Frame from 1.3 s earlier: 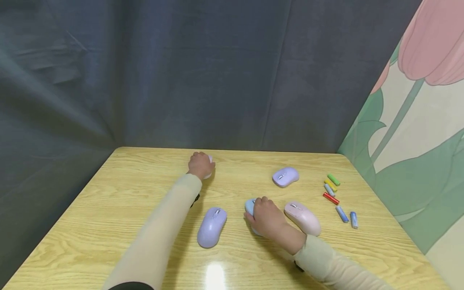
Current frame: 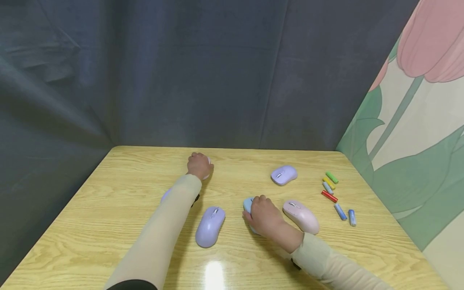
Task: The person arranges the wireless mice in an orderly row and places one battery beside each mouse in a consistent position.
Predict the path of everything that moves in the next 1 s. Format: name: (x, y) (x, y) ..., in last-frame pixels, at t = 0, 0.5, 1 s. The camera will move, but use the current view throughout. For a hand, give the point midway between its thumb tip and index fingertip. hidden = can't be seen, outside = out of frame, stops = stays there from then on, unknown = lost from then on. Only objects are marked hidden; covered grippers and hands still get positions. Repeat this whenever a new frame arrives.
light blue wireless mouse: (254, 216) (253, 215) (250, 193)
right hand: (256, 210) (255, 209) (253, 188)

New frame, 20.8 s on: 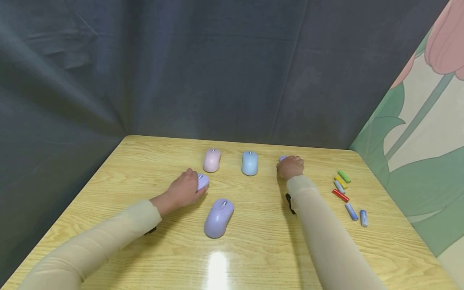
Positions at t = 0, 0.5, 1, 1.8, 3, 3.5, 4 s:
purple wireless mouse: (196, 186) (199, 186) (203, 188) stops
right hand: (292, 162) (292, 162) (292, 162) (292, 162) (285, 154) (269, 161) (253, 180)

